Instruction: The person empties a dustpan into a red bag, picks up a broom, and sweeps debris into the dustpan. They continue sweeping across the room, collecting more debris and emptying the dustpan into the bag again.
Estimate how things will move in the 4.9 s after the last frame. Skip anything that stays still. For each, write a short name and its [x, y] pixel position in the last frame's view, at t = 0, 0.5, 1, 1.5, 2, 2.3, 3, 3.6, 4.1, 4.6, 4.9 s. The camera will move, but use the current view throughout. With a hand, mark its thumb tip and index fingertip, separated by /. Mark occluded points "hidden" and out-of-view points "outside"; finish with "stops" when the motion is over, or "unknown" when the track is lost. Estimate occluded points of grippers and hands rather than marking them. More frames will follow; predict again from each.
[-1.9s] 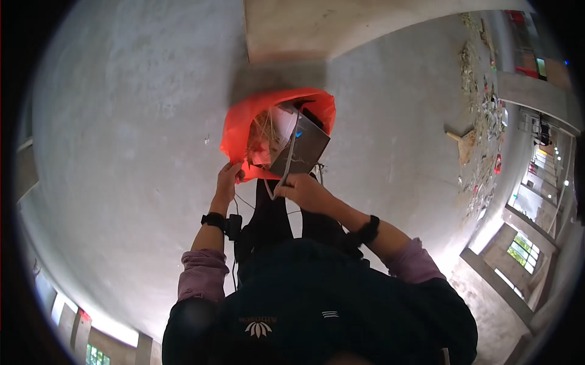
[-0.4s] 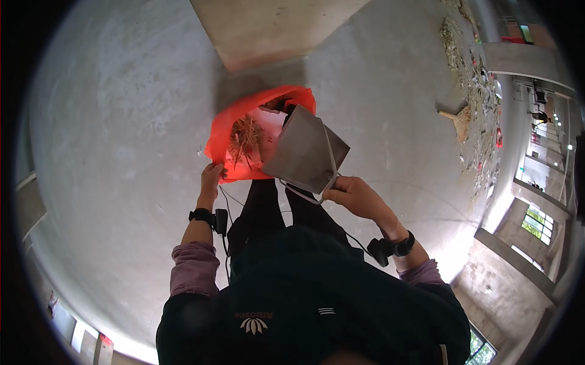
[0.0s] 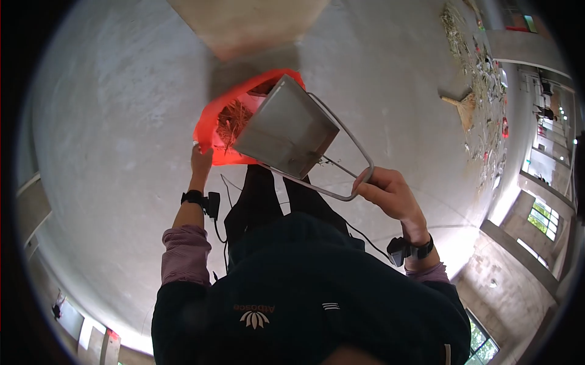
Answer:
grey metal long-handled dustpan: [287, 128] [317, 158] [364, 158] [368, 152] [377, 155] [382, 156] [381, 156] [360, 142] [349, 127] [339, 129] [342, 128]
red plastic trash bag: [229, 120] [222, 127] [222, 127] [222, 127] [222, 127] [222, 127] [222, 127] [222, 127] [222, 127] [277, 109] [283, 107]
small leafy twig: [324, 161] [324, 161] [324, 161] [328, 167] [347, 163] [310, 147] [242, 117] hidden hidden hidden hidden
left hand: [209, 147]/[202, 143] [298, 156]/[300, 140] [296, 170]/[299, 159] [305, 178]/[309, 169] [334, 179]/[328, 171] [313, 154]/[310, 158] [240, 133]/[236, 119] [268, 130]/[265, 131] [271, 109]/[268, 103] [287, 91]/[287, 80] [295, 94]/[291, 92]
right hand: [360, 188]/[356, 188] [401, 267]/[399, 259] [429, 271]/[431, 261] [429, 279]/[432, 269] [423, 277]/[428, 269] [427, 252]/[428, 244] [418, 222]/[419, 220] [399, 181]/[399, 186] [377, 163]/[378, 171] [377, 176]/[374, 182] [381, 173]/[378, 179]

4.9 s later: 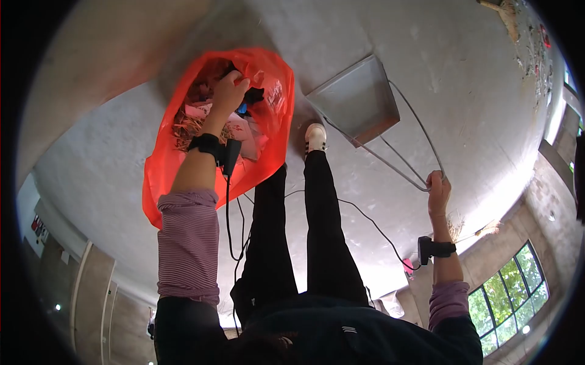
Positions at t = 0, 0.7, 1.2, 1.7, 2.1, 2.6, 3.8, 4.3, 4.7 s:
grey metal long-handled dustpan: [356, 100] [367, 107] [360, 112] [353, 111] [350, 111] [384, 119] [493, 162] [529, 118] [534, 78]
red plastic trash bag: [229, 128] [163, 322] [178, 190] [199, 155] [200, 156] [234, 208] outside hidden hidden
left hand: [249, 80]/[243, 78] [266, 122]/[264, 105] [200, 188]/[192, 186] [197, 169]/[191, 165] [201, 167]/[207, 165] [154, 207]/[167, 207] unknown
right hand: [436, 174]/[431, 186] [436, 176]/[429, 184] [435, 178]/[427, 186] [436, 178]/[427, 183] [437, 178]/[428, 183] [430, 171]/[424, 180] [498, 188]/[490, 190] [534, 145]/[529, 153] [543, 105]/[538, 112]

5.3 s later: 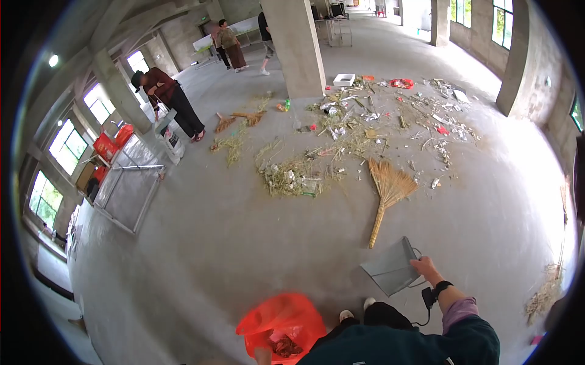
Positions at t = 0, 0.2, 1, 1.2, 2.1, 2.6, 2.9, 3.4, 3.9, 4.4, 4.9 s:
grey metal long-handled dustpan: [391, 266] [380, 249] [336, 188] [332, 186] [334, 191] [335, 196] [336, 196] [331, 185] [312, 190] [289, 204] [271, 187]
straw broom: [387, 194] [387, 194] [387, 194] [387, 194] [387, 194] [384, 200] [384, 199] [389, 177] [367, 168] [302, 157] [266, 157]
left hand: [271, 335]/[274, 335] [291, 314]/[293, 315] [346, 202]/[349, 202] [324, 192]/[325, 197] [309, 196]/[309, 201] [310, 193]/[314, 199] [310, 193]/[313, 199] [310, 194]/[313, 201] [299, 207]/[300, 211] [279, 220]/[281, 223] [259, 201]/[261, 204]
right hand: [412, 262]/[415, 267] [396, 243]/[398, 249] [341, 195]/[340, 203] [348, 186]/[347, 190] [380, 230]/[381, 232] [372, 233]/[378, 234] [373, 231]/[375, 233] [387, 205]/[390, 205] [369, 186]/[371, 188] [311, 150]/[313, 153] [272, 142]/[273, 145]

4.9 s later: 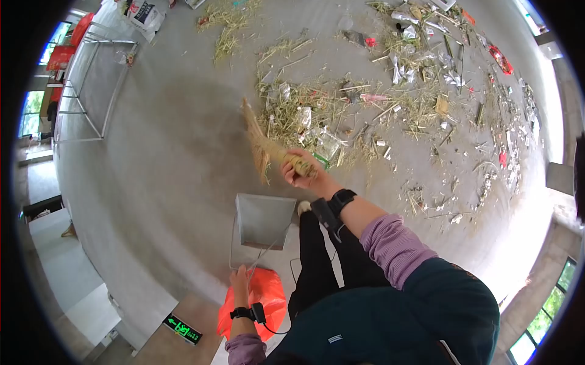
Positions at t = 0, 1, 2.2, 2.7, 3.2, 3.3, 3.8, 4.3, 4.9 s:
grey metal long-handled dustpan: [265, 220] [277, 159] [290, 145] [289, 147] [283, 147] [282, 148] [282, 148] [284, 151] [286, 153]
straw broom: [269, 149] [358, 143] [357, 162] [372, 148] [354, 122] [349, 127] [344, 159] [367, 136] [353, 179]
pile of straw and paper litter: [297, 126] [339, 105] [308, 117] [312, 127] [309, 130] [306, 133] [294, 125] [304, 137] [303, 133]
left hand: [243, 266]/[247, 274] [252, 191]/[246, 199] [272, 157]/[263, 166] [273, 165]/[263, 174] [263, 155]/[257, 164] [263, 155]/[257, 165] [265, 158]/[258, 167] [266, 158]/[259, 167] [272, 169]/[264, 176]
right hand: [289, 150]/[289, 159] [408, 206]/[394, 216] [389, 243]/[397, 233] [413, 236]/[421, 228] [377, 182]/[383, 174] [381, 194]/[386, 185] [403, 223]/[407, 211] [392, 208]/[399, 202] [390, 257]/[397, 251]

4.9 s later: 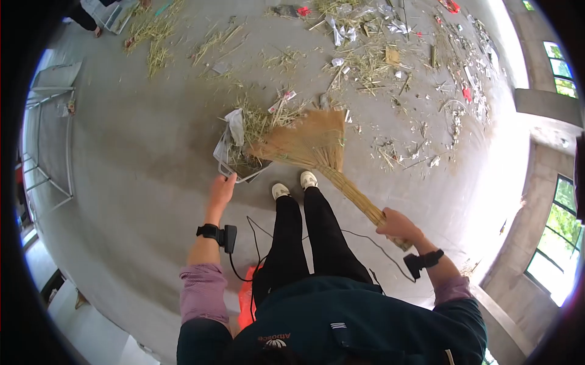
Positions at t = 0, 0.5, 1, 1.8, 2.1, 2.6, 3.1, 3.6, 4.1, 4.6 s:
grey metal long-handled dustpan: [243, 153] [263, 154] [258, 162] [257, 160] [257, 160] [256, 162] [257, 162] [247, 167] [241, 198] [257, 223]
straw broom: [319, 159] [381, 168] [330, 177] [368, 155] [339, 163] [347, 169] [335, 172] [358, 166] [353, 151] [346, 136]
pile of straw and paper litter: [250, 133] [289, 141] [274, 142] [267, 148] [261, 149] [262, 152] [261, 152] [253, 155] [235, 188] [249, 216]
left hand: [234, 174]/[229, 184] [249, 177]/[241, 188] [248, 179]/[242, 189] [246, 179]/[241, 189] [247, 178]/[242, 189] [246, 179]/[241, 188] [247, 178]/[239, 189] [241, 188]/[235, 199] [230, 230]/[230, 238] [252, 261]/[256, 267]
right hand: [380, 228]/[385, 219] [389, 240]/[392, 237] [373, 247]/[378, 238] [391, 230]/[399, 224] [384, 236]/[389, 226] [404, 246]/[409, 236] [378, 239]/[384, 230] [397, 245]/[405, 238] [389, 212]/[392, 211] [396, 179]/[400, 180]

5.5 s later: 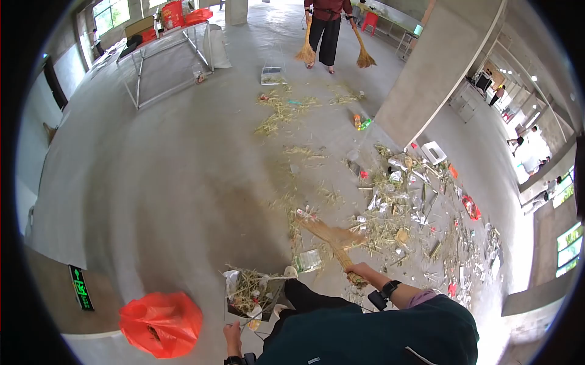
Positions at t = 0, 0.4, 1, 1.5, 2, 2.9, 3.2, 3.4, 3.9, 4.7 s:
grey metal long-handled dustpan: [253, 295] [246, 325] [275, 350] [304, 355] outside [305, 364] outside outside outside outside
straw broom: [335, 243] [311, 252] [277, 251] [283, 265] [286, 291] [187, 275] [181, 258] [177, 264] [164, 272] [180, 266]
pile of straw and paper litter: [249, 291] [241, 322] [269, 353] [301, 357] outside outside outside outside outside outside
left hand: [238, 323]/[238, 326] [243, 347]/[245, 350] outside outside outside outside outside outside outside outside
right hand: [345, 270]/[347, 274] [332, 281]/[335, 283] [309, 269]/[312, 269] [324, 282]/[318, 281] [306, 295]/[304, 294] [225, 268]/[226, 266] [210, 258]/[214, 259] [202, 269]/[203, 268] [191, 277]/[185, 278] [214, 268]/[215, 267]

